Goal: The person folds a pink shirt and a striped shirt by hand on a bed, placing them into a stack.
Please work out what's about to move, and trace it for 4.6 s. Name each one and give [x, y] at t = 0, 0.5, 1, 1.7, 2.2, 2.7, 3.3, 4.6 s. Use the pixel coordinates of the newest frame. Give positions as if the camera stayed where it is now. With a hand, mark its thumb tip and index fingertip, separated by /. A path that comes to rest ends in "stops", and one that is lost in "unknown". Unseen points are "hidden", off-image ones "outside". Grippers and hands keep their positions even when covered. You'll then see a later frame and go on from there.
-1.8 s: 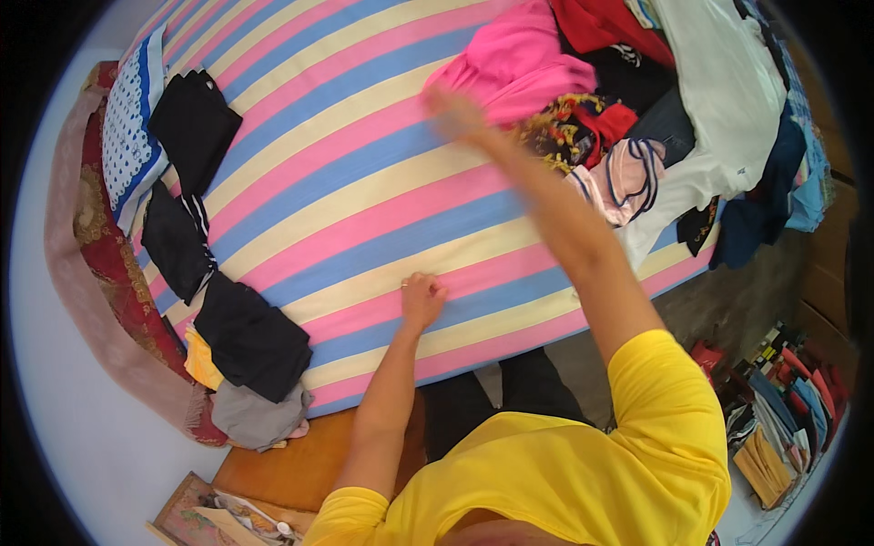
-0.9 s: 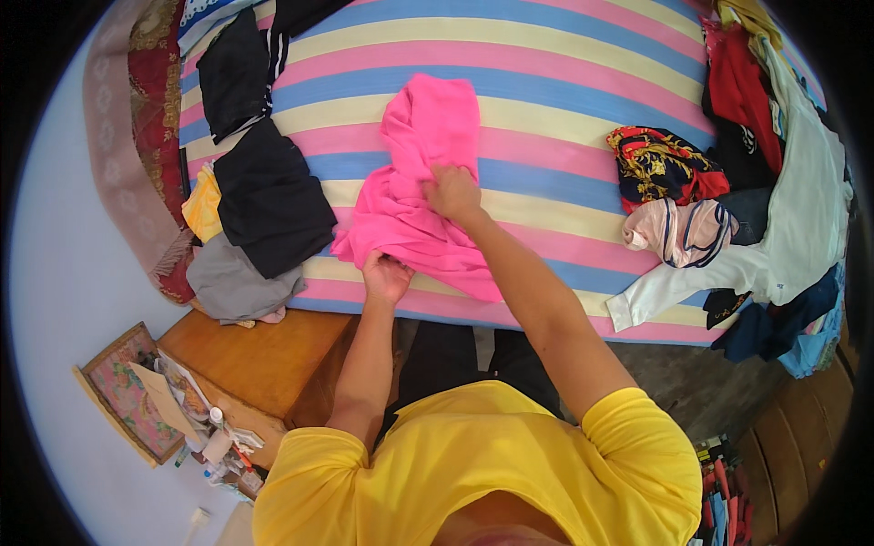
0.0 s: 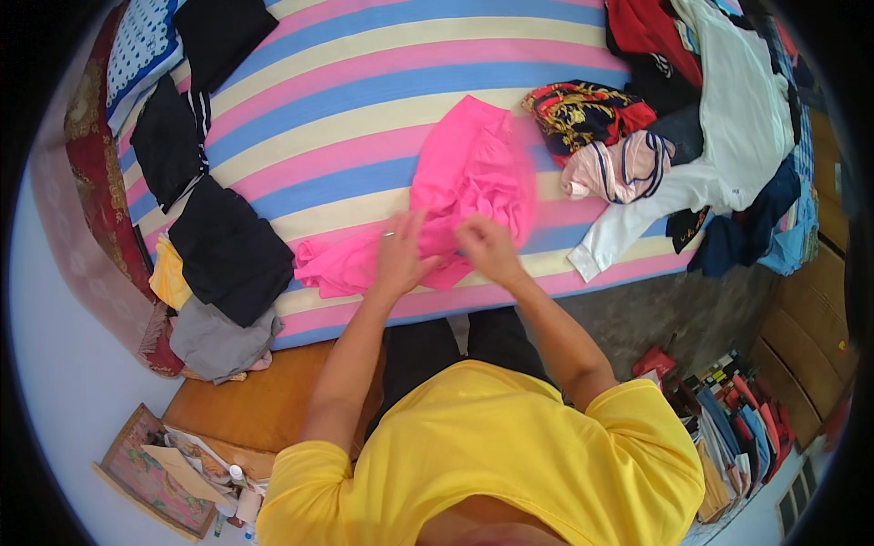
pink shirt: [448, 198] [444, 223] [444, 212] [437, 236] [458, 220] [458, 181] outside [388, 141]
left hand: [439, 250]/[424, 215] [456, 330]/[456, 320] [471, 246]/[473, 235] [365, 272]/[358, 256] [360, 184]/[375, 190] [424, 128]/[401, 95] unknown
right hand: [457, 236]/[456, 233] [506, 157]/[529, 134] [492, 167]/[518, 158] [496, 172]/[519, 159] [565, 146]/[573, 142] [539, 99]/[545, 59] unknown

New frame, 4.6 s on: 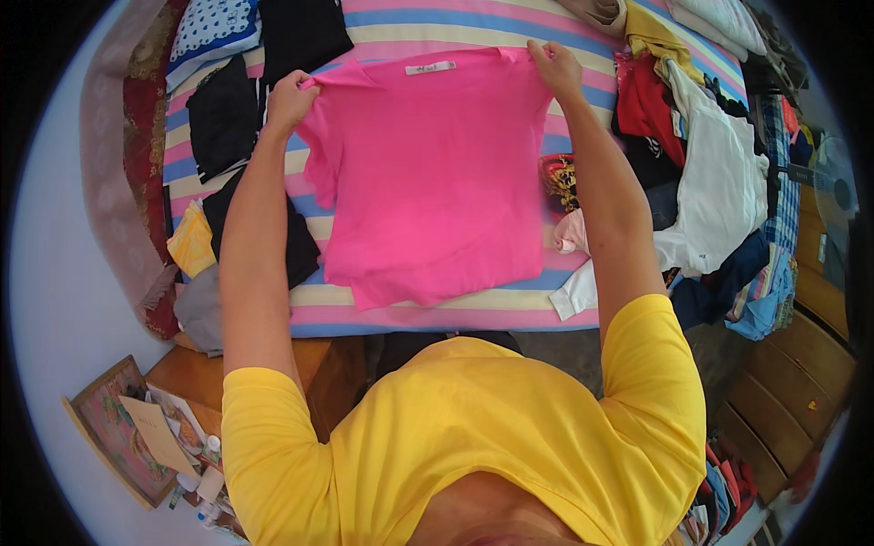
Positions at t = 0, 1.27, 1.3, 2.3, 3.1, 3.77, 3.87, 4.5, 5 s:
pink shirt: [430, 177] [427, 164] [427, 166] [421, 162] [438, 304] [426, 174] [417, 176] [421, 174] [405, 174]
left hand: [322, 89]/[314, 84] [265, 160]/[267, 159] [270, 167]/[270, 166] [325, 103]/[319, 99] [299, 306]/[309, 286] [337, 165]/[315, 151] [338, 198]/[312, 183] [332, 189]/[318, 185] [297, 161]/[298, 155]
right hand: [528, 48]/[538, 57] [586, 107]/[591, 107] [586, 112]/[591, 111] [524, 74]/[528, 75] [568, 269]/[562, 264] [514, 129]/[529, 114] [496, 159]/[508, 138] [567, 102]/[563, 102] [469, 145]/[475, 134]

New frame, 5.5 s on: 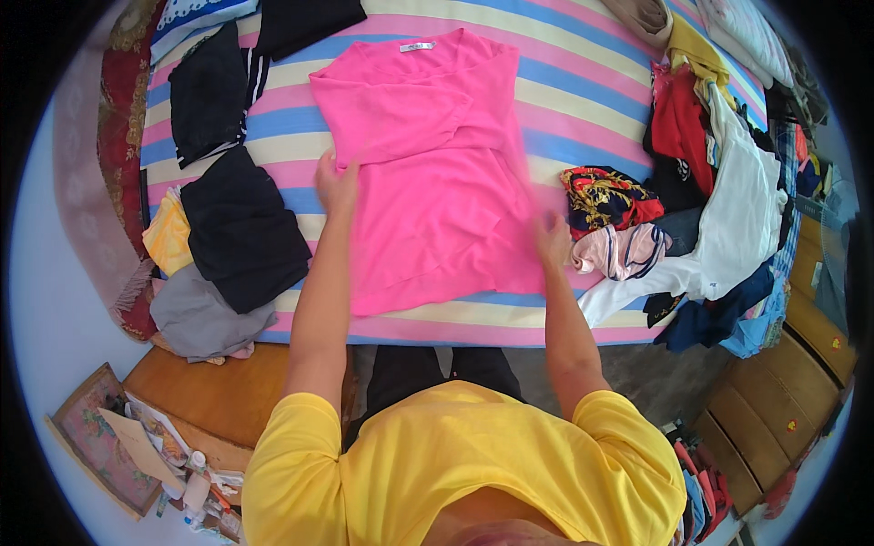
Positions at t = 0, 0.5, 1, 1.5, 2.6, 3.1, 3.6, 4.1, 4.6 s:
pink shirt: [434, 175] [426, 179] [436, 226] [433, 219] [425, 222] [432, 219] [433, 228] stops
left hand: [361, 160]/[331, 152] [347, 304]/[347, 297] [356, 347]/[355, 343] [417, 226]/[413, 199] [358, 203]/[356, 188] [440, 247]/[444, 228] [399, 193]/[416, 178] [387, 202]/[394, 199] [389, 197]/[398, 193]
right hand: [536, 217]/[555, 215] [529, 275]/[526, 273] [546, 308]/[546, 300] [468, 213]/[468, 196] [429, 192]/[420, 182] [446, 205]/[446, 200] [445, 244]/[443, 239] [425, 235]/[424, 232] [465, 272]/[466, 270]

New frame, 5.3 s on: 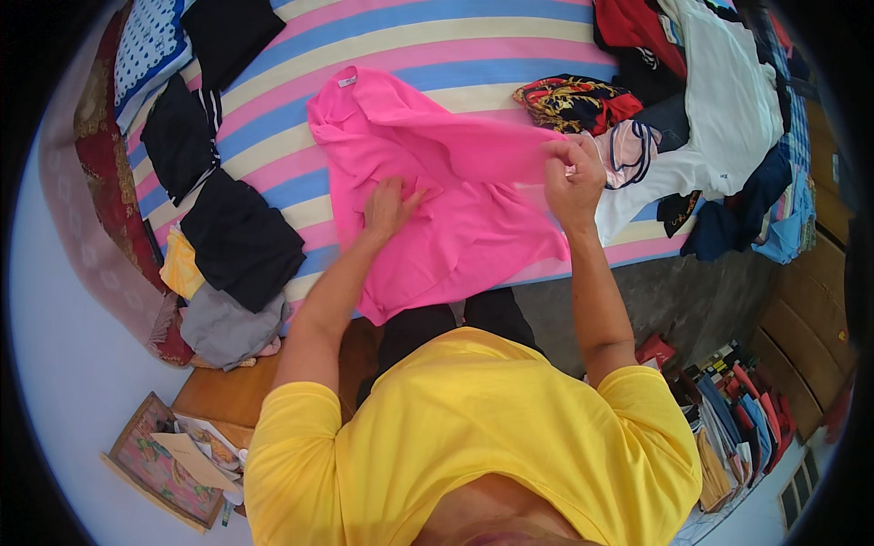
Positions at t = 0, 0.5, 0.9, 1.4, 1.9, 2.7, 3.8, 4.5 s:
pink shirt: [430, 202] [416, 189] [421, 192] [449, 219] [485, 235] [574, 294] [592, 245] hidden
left hand: [418, 200]/[409, 185] [447, 221]/[444, 212] [446, 212]/[450, 191] [407, 175]/[420, 161] [441, 178]/[444, 170] [488, 259]/[500, 240] [301, 134]/[311, 117] unknown
right hand: [550, 158]/[542, 154] [443, 206]/[467, 214] [484, 216]/[493, 215] [547, 290]/[550, 285] [599, 319]/[599, 318] [707, 416]/[712, 420] unknown

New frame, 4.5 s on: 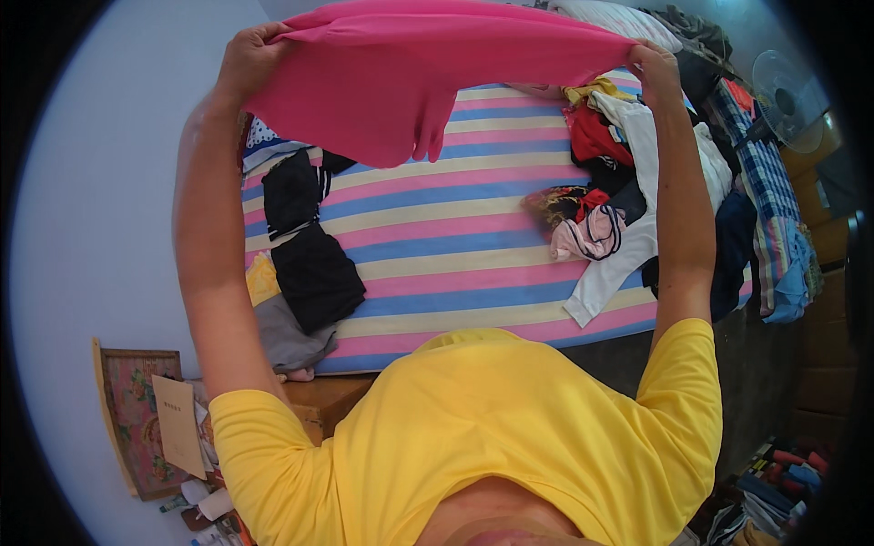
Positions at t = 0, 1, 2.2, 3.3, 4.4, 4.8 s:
pink shirt: [403, 75] [420, 88] [448, 261] [434, 261] [461, 272] [444, 263]
left hand: [292, 36]/[294, 32] [333, 39]/[337, 37] [424, 338]/[424, 340] [381, 331]/[404, 343] [355, 303]/[365, 315] [317, 323]/[332, 324]
right hand: [628, 48]/[621, 41] [592, 47]/[586, 42] [570, 299]/[568, 300] [449, 261]/[446, 272] [539, 292]/[539, 288] [520, 234]/[520, 231]

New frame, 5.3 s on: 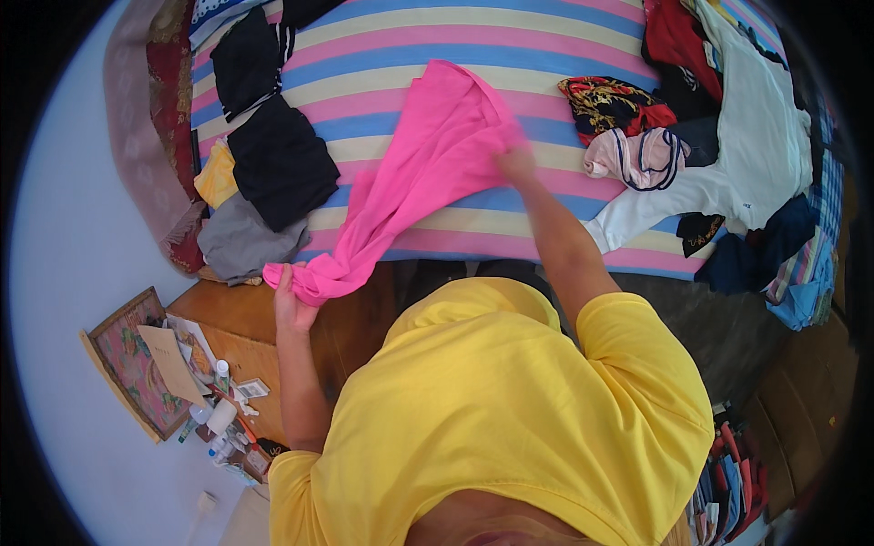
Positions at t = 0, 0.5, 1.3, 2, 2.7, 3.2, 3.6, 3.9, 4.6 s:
pink shirt: [430, 157] [425, 155] [417, 163] [417, 165] [352, 151] [374, 127] [395, 119] [398, 30] [432, 166]
left hand: [285, 264]/[302, 263] [289, 267]/[303, 263] [292, 278]/[305, 278] [293, 280]/[304, 280] [197, 218]/[211, 199] [150, 185]/[165, 154] [181, 102]/[202, 80] [177, 128]/[196, 117] [378, 264]/[379, 264]
right hand: [492, 156]/[501, 153] [524, 157]/[517, 146] [476, 124]/[476, 124] [452, 110]/[454, 110] [554, 74]/[549, 63] [626, 148]/[624, 142] [601, 56]/[601, 58] [599, 72]/[597, 68] [536, 209]/[535, 196]

